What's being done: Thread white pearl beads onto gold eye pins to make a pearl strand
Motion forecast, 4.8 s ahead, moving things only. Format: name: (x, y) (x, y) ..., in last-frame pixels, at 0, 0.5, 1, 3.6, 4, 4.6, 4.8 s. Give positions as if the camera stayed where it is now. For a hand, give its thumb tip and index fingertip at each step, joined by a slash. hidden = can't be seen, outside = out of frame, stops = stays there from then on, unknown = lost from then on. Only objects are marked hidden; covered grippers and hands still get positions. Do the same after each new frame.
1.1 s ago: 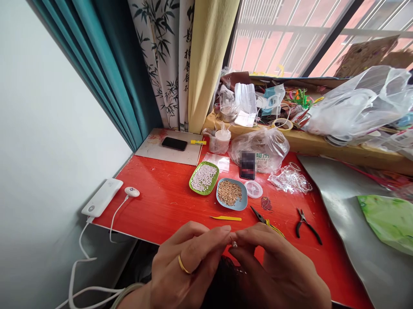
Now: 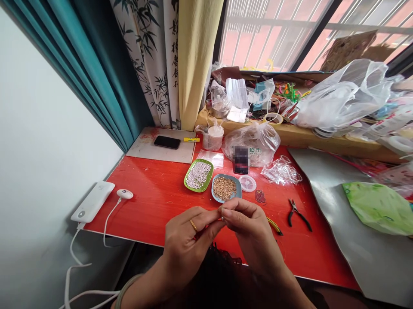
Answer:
white pearl and gold bead strand: (222, 218) (213, 210) (208, 226) (221, 221) (221, 222) (216, 226) (217, 231)
black-handled pliers: (296, 212) (296, 212) (296, 212) (294, 199) (302, 190) (257, 237) (253, 244)
yellow and black pliers: (272, 223) (272, 223) (265, 218) (266, 222) stops
left hand: (222, 221)/(230, 216) (214, 211)/(217, 206) (216, 212)/(219, 205) (222, 220)/(223, 217) (222, 221)/(227, 219) (216, 227)/(224, 223) (216, 230)/(227, 227)
right hand: (220, 211)/(222, 217) (256, 199)/(252, 198) (260, 221)/(265, 216) (293, 201)/(290, 197) (300, 200)/(294, 185) (275, 278)/(244, 224) (263, 289)/(240, 237)

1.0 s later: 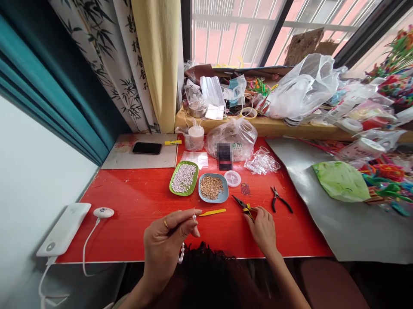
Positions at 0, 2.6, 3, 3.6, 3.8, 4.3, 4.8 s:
white pearl and gold bead strand: (187, 237) (200, 228) (201, 229) (191, 238) (192, 243) stops
black-handled pliers: (278, 198) (274, 186) (278, 178) (239, 235) (235, 244) stops
left hand: (195, 219)/(197, 212) (201, 227)/(203, 223) (201, 228)/(206, 225) (193, 237)/(198, 234) (193, 242)/(200, 238) (192, 244)/(200, 244) (192, 242)/(201, 239)
right hand: (247, 213)/(251, 207) (273, 189)/(271, 185) (276, 189)/(271, 175) (254, 276)/(225, 226) (244, 291)/(220, 242) (235, 273)/(215, 242) (234, 276)/(213, 245)

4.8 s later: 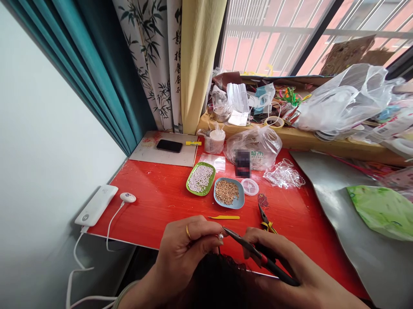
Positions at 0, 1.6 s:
white pearl and gold bead strand: (221, 238) (221, 253)
left hand: (219, 236)/(230, 232) (217, 255)/(231, 242)

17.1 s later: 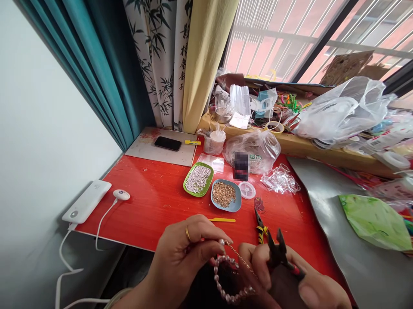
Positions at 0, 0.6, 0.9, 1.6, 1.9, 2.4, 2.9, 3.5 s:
white pearl and gold bead strand: (231, 273) (236, 275) (230, 258) (218, 228) (212, 231) (193, 219) (195, 230) (182, 206)
black-handled pliers: (279, 257) (280, 251) (273, 230) (247, 213) (236, 222) (219, 226) (220, 229) (220, 229)
left hand: (223, 240)/(232, 242) (220, 240)/(225, 241) (218, 218)/(222, 224) (213, 223)/(213, 227) (211, 230)/(211, 230) (195, 216)/(196, 215) (197, 223)/(198, 221) (182, 214)/(182, 214)
right hand: (314, 305)/(266, 286) (316, 293)/(277, 281) (291, 252)/(262, 242) (245, 227)/(227, 220) (232, 227)/(218, 225) (215, 234)/(216, 223) (215, 197)/(216, 192) (218, 200)/(218, 196)

